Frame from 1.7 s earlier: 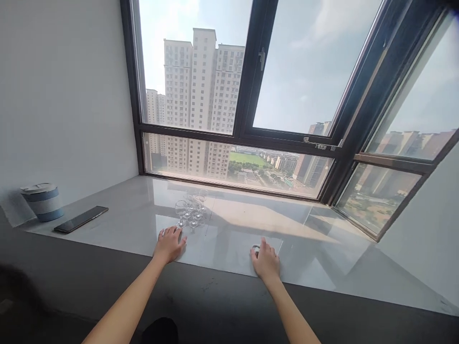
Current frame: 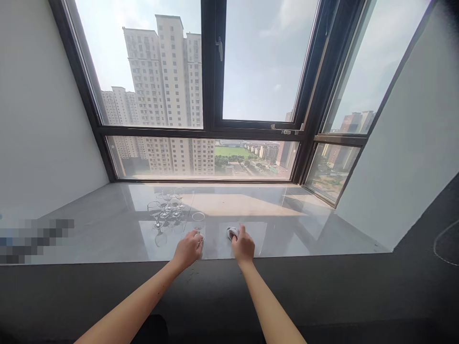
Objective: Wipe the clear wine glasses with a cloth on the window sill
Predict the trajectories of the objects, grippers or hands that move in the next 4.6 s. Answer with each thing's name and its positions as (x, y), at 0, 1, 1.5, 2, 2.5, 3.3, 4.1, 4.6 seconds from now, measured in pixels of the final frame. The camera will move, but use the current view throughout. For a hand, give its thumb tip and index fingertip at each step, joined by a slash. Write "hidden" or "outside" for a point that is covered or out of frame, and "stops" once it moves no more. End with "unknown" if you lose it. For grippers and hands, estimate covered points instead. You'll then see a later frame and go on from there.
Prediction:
grey cloth: (234, 234) (231, 238) (187, 225) (183, 226) (185, 226) (188, 229) stops
clear wine glass: (199, 226) (196, 235) (195, 233) stops
right hand: (238, 235)/(240, 224) (233, 240)/(234, 229) (201, 225)/(193, 209) (185, 226)/(188, 203) (188, 222)/(191, 205) (185, 225)/(187, 211) (182, 226)/(187, 213) (192, 222)/(191, 214)

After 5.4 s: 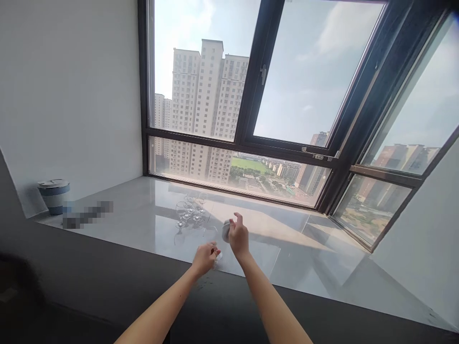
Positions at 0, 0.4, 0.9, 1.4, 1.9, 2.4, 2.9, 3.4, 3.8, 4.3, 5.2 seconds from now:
grey cloth: (227, 230) (215, 238) (214, 245) (234, 250) (230, 247) (230, 245) (229, 246) (231, 250) (226, 249) stops
clear wine glass: (212, 238) (193, 236) (195, 235) (208, 232) (266, 214) (269, 220) (270, 225) stops
clear wine glass: (180, 213) (180, 213) (180, 213) (180, 213) (180, 213) (180, 213) (180, 213) (180, 213) (180, 213) (180, 215) (205, 234)
left hand: (218, 249)/(217, 254) (205, 232)/(203, 242) (205, 235)/(206, 240) (211, 239)/(206, 230) (220, 243)/(215, 242) (219, 243)/(215, 243) (219, 244)/(215, 243) (218, 250)/(222, 242) (209, 244)/(213, 237) (184, 224)/(177, 223) (206, 245)/(204, 245)
right hand: (232, 220)/(233, 215) (225, 231)/(227, 227) (219, 233)/(228, 225) (205, 240)/(215, 217) (261, 212)/(276, 205) (265, 213)/(279, 209) (266, 213)/(278, 209) (220, 245)/(223, 232) (230, 249)/(231, 232) (232, 248)/(231, 233) (233, 246)/(233, 234)

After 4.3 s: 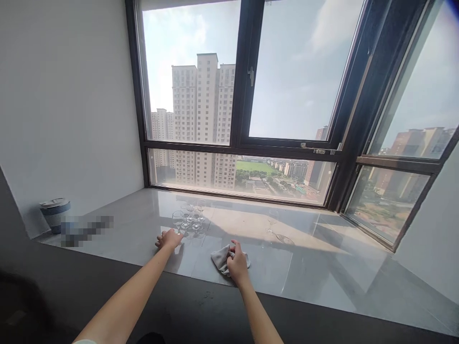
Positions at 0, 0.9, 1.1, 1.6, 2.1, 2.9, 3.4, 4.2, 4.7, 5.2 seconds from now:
grey cloth: (225, 260) (223, 258) (222, 259) (222, 256) (230, 242) (205, 242) (204, 242) (202, 233) (199, 256) (211, 251)
clear wine glass: (178, 225) (203, 244) (206, 245) (207, 246) (206, 249) (203, 252) (204, 246) (199, 241) (175, 243) (177, 243)
left hand: (182, 234)/(175, 234) (204, 256)/(203, 256) (207, 255)/(205, 255) (206, 257)/(206, 257) (206, 258)/(206, 258) (205, 260)/(207, 249) (206, 256)/(206, 261) (204, 255)/(206, 260) (195, 241)/(193, 253) (193, 242)/(196, 251)
right hand: (232, 258)/(231, 241) (233, 255)/(233, 241) (231, 252)/(233, 241) (222, 260)/(225, 242) (231, 245)/(234, 230) (189, 242)/(197, 225) (200, 231)/(203, 219) (207, 228)/(208, 223) (207, 240)/(207, 237) (205, 235)/(214, 226)

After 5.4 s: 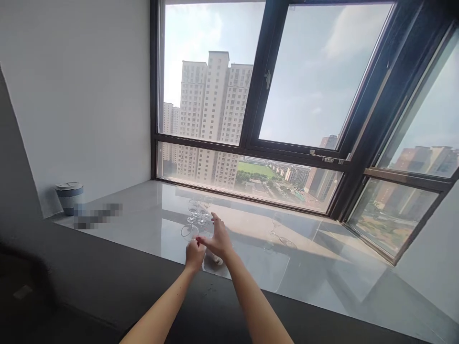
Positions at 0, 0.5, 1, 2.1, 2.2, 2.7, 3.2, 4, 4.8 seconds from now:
grey cloth: (213, 258) (220, 255) (219, 253) (220, 253) (221, 253) (218, 255) (240, 260) stops
clear wine glass: (190, 232) (225, 215) (284, 239) (279, 234) stops
left hand: (204, 239)/(206, 243) (213, 242)/(206, 232) (215, 243)/(210, 243) (214, 244)/(210, 245) (214, 244)/(210, 246) (211, 248)/(213, 248) (214, 247)/(210, 254) (210, 226)/(207, 221) (205, 228)/(204, 223)
right hand: (200, 237)/(211, 214) (221, 217)/(235, 204) (280, 230)/(298, 227) (276, 227)/(295, 225) (271, 229)/(285, 224) (219, 252)/(219, 237) (244, 256)/(244, 245) stops

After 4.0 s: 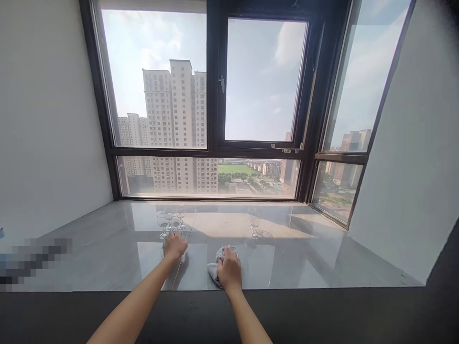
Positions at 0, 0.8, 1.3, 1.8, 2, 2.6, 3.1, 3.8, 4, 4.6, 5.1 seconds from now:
grey cloth: (219, 266) (219, 267) (219, 267) (218, 268) (218, 268) (216, 267) (217, 260) (185, 247) stops
clear wine glass: (176, 225) (175, 227) (182, 234) (189, 248) (194, 243) (191, 250) (192, 252) (188, 255) (186, 257) (187, 256) (187, 253)
left hand: (184, 239)/(181, 234) (180, 242)/(179, 237) (186, 250)/(188, 246) (192, 259)/(190, 258) (195, 255)/(193, 254) (192, 264)/(191, 267) stops
right hand: (223, 260)/(222, 251) (223, 260)/(222, 251) (223, 260)/(222, 251) (223, 260)/(222, 251) (223, 259)/(222, 251) (221, 258)/(224, 250) (222, 268)/(220, 247) (178, 248)/(179, 232) (175, 247)/(180, 233) (178, 244)/(180, 234) (184, 236)/(182, 232)

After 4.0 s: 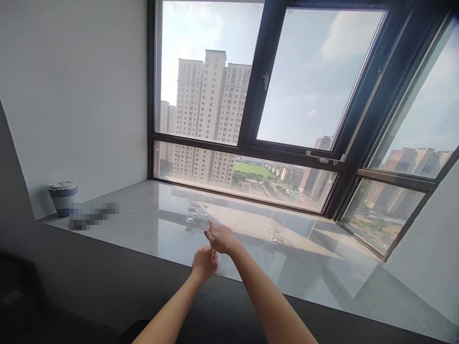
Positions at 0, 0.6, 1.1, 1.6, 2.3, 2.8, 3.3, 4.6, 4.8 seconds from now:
grey cloth: (213, 234) (215, 237) (216, 235) (222, 223) (221, 236) (209, 249) (206, 236) (216, 253) (217, 251)
clear wine glass: (213, 242) (213, 241) (214, 239) (214, 233) (195, 233) (195, 236) (196, 233) (270, 230) (286, 241)
left hand: (214, 251)/(216, 253) (214, 251)/(216, 254) (215, 250)/(214, 254) (216, 251)/(218, 252) (208, 235)/(208, 242) (204, 237)/(205, 240) (206, 237)/(205, 246) (217, 244)/(212, 240) (217, 243)/(212, 240)
right hand: (206, 231)/(209, 220) (209, 229)/(209, 220) (216, 223)/(212, 219) (230, 212)/(226, 210) (230, 229)/(227, 228) (216, 234)/(218, 230) (212, 229)/(213, 224) (264, 229)/(284, 225) (279, 237)/(300, 236)

